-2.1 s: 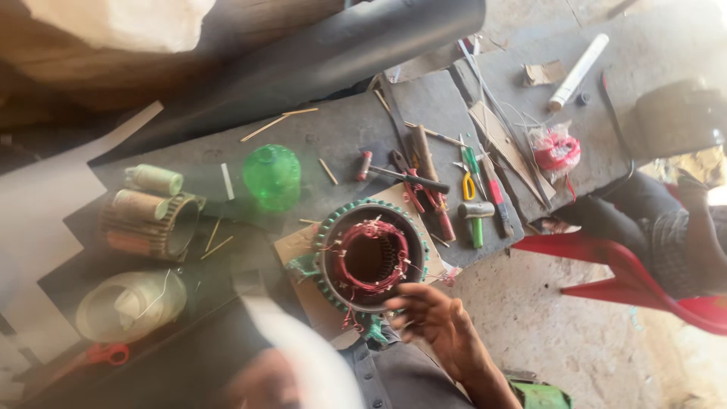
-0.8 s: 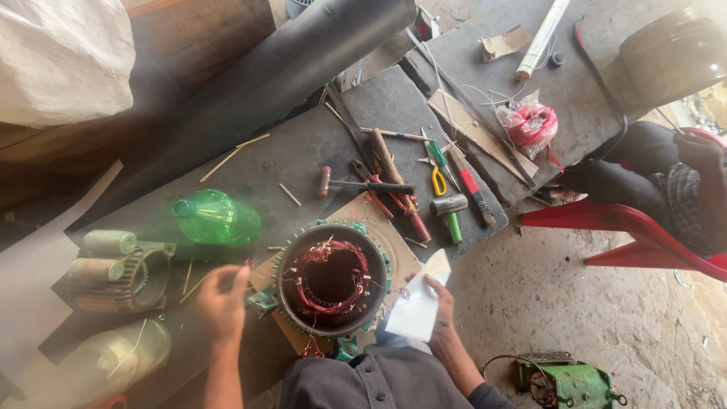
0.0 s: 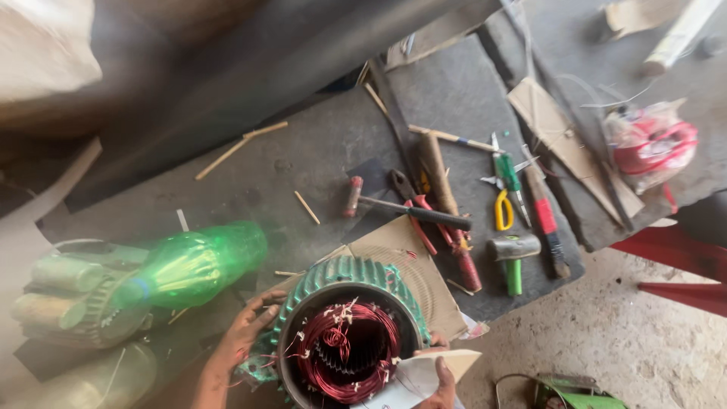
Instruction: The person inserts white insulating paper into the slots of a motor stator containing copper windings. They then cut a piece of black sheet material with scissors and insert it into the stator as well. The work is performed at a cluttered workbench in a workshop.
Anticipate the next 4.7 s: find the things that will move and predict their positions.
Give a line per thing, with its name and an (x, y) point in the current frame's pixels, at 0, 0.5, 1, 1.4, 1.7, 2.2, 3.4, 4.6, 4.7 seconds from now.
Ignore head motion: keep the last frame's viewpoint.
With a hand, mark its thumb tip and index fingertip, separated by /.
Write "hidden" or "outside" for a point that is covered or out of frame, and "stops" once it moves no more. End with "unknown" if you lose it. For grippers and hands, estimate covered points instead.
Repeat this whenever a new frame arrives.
white insulating paper strip: (423, 377) (423, 347) outside (464, 383) outside outside outside outside outside
teal motor stator with copper windings: (350, 335) (342, 339) (353, 335) (355, 334) (358, 335) (354, 335) (360, 322) stops
left hand: (289, 293)/(300, 276) (270, 332)/(289, 298) (237, 397)/(235, 375) (425, 370)/(429, 346) (410, 359)/(396, 377) (407, 374)/(406, 360) (381, 338)/(385, 315) (367, 329)/(387, 319) (362, 330)/(383, 319)
right hand: (447, 341)/(432, 317) (440, 317)/(429, 299) (378, 391)/(375, 377) (484, 363)/(479, 352) (440, 398)/(444, 381) (413, 383)/(417, 351) (418, 371)/(420, 367) (399, 379)/(402, 337) (403, 377)/(400, 335)

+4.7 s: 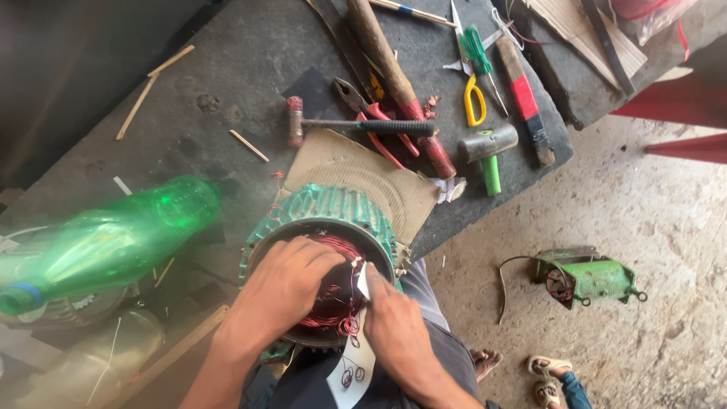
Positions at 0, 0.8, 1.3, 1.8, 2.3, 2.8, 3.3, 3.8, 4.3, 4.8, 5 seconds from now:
white insulating paper strip: (356, 354) (364, 342) (373, 349) (353, 356) (357, 354) (355, 357) (370, 331) (370, 317) (382, 314) (386, 309) (380, 315)
teal motor stator with copper windings: (321, 265) (323, 268) (318, 269) (324, 265) (325, 263) (320, 267) (332, 264) (333, 268) (343, 256) stops
left hand: (320, 274)/(340, 259) (322, 252)/(341, 236) (325, 256)/(343, 240) (320, 263)/(342, 247) (322, 261)/(343, 245) (350, 263)/(353, 263) (361, 246)/(358, 239) (338, 228)/(337, 227) (346, 230)/(342, 232) (337, 228)/(339, 228) (340, 229)/(341, 230)
right hand: (378, 304)/(371, 265) (381, 290)/(367, 259) (386, 291)/(379, 266) (376, 313)/(370, 282) (376, 313)/(368, 278) (371, 290)/(374, 271) (371, 264)/(377, 256) (358, 249)/(360, 242) (371, 260)/(366, 239) (375, 262)/(360, 230) (372, 262)/(358, 235)

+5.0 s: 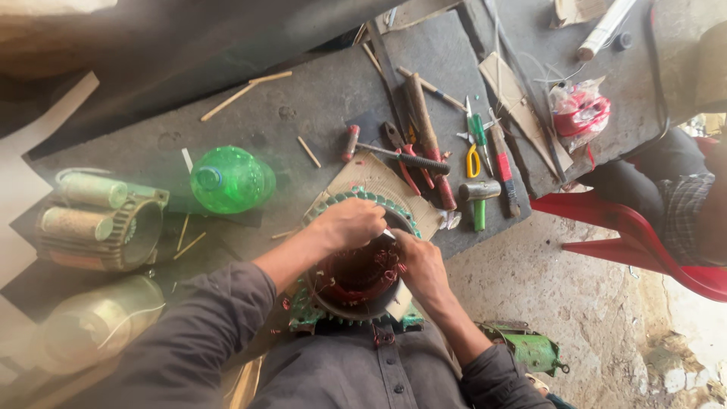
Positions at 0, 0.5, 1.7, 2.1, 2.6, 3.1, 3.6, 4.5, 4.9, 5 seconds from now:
white insulating paper strip: (399, 298) (410, 281) (408, 284) (418, 277) (426, 289) (401, 338) (384, 297) (389, 288) (387, 287) (386, 283)
teal motor stator with copper windings: (359, 259) (354, 258) (352, 258) (351, 255) (353, 257) (372, 247) (358, 254) (350, 254) stops
left hand: (371, 228)/(371, 230) (357, 224)/(359, 213) (349, 222)/(344, 217) (356, 239)/(353, 228) (355, 238)/(355, 228) (376, 249)/(376, 234) (374, 287)/(357, 288) (354, 299)/(338, 301) stops
right hand: (398, 254)/(392, 230) (384, 233)/(380, 219) (384, 228)/(367, 219) (380, 224)/(372, 218) (405, 237)/(398, 229) (403, 290)/(400, 276) (394, 295)/(393, 274) (397, 311)/(397, 274) (390, 301)/(393, 272) (390, 296)/(392, 269)

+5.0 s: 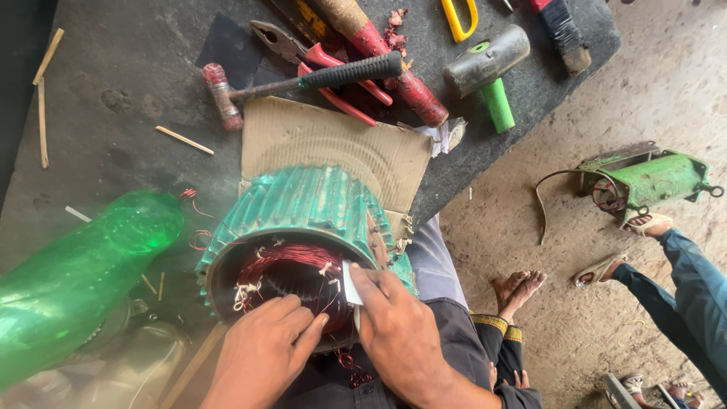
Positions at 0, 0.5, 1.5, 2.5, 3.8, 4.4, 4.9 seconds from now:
white insulating paper strip: (352, 291) (362, 346) (387, 305) (388, 297) (378, 326) (399, 323) (321, 281)
teal motor stator with copper windings: (301, 257) (294, 274) (312, 254) (314, 254) (295, 281) (288, 279) (303, 259)
left hand: (321, 321)/(302, 330) (327, 288)/(335, 262) (337, 222)/(335, 219) (318, 219)/(321, 222) (293, 241)/(303, 234) (284, 314)/(237, 275) (288, 255)/(287, 264)
right hand: (365, 305)/(356, 267) (364, 289)/(359, 258) (352, 243)/(349, 225) (362, 242)/(346, 214) (341, 255)/(320, 232) (340, 249)/(351, 234) (288, 241)/(294, 224)

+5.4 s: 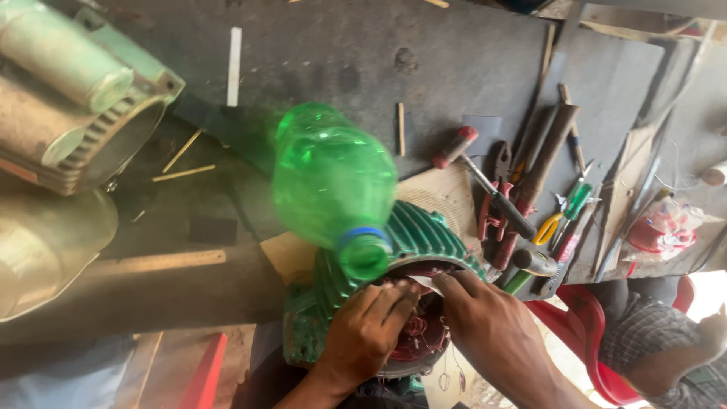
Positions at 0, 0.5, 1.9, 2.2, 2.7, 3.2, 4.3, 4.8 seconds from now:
white insulating paper strip: (437, 341) (408, 284) (469, 330) (428, 379) (414, 388) (411, 382) (426, 379) (427, 375)
teal motor stator with copper windings: (386, 293) (385, 297) (393, 286) (411, 302) (426, 300) (437, 299) (423, 297) (437, 300)
left hand: (401, 311)/(413, 282) (392, 331)/(395, 317) (457, 275)/(462, 277) (449, 280)/(470, 265) (400, 282)/(410, 261) (424, 288)/(476, 236) (426, 285)/(453, 216) (438, 286)/(474, 226)
right hand: (451, 308)/(437, 276) (430, 287)/(409, 263) (470, 309)/(479, 291) (467, 340)/(469, 323) (441, 358)/(447, 330) (437, 344)/(442, 316) (450, 329)/(446, 306) (455, 338)/(450, 309)

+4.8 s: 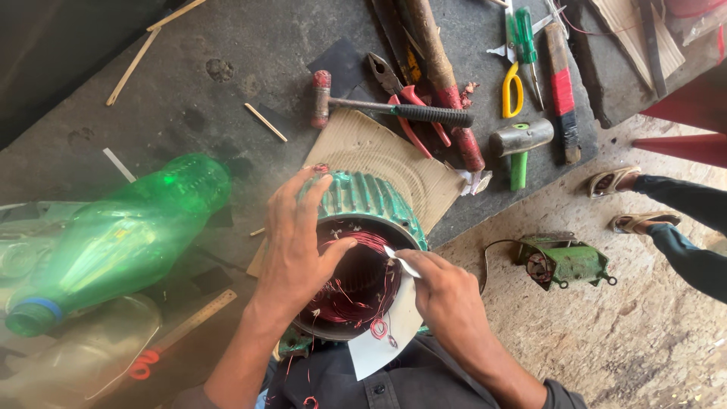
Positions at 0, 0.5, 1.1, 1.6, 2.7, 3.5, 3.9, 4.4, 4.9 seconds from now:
white insulating paper strip: (395, 324) (389, 329) (386, 345) (366, 339) (393, 334) (397, 329) (384, 320) (399, 330) (387, 266)
left hand: (354, 242)/(324, 176) (365, 242)/(374, 219) (360, 248)/(371, 232) (360, 245)/(369, 225) (358, 234)/(365, 233) (364, 239)/(377, 235) (368, 238)/(374, 235) (379, 247)/(386, 244) (353, 243)/(357, 238)
right hand: (420, 274)/(398, 251) (411, 273)/(398, 246) (414, 299)/(404, 265) (402, 288)/(394, 259) (390, 260)/(380, 225) (393, 253)/(393, 245) (390, 264)/(396, 250) (399, 265)/(399, 253) (399, 262)/(399, 248)

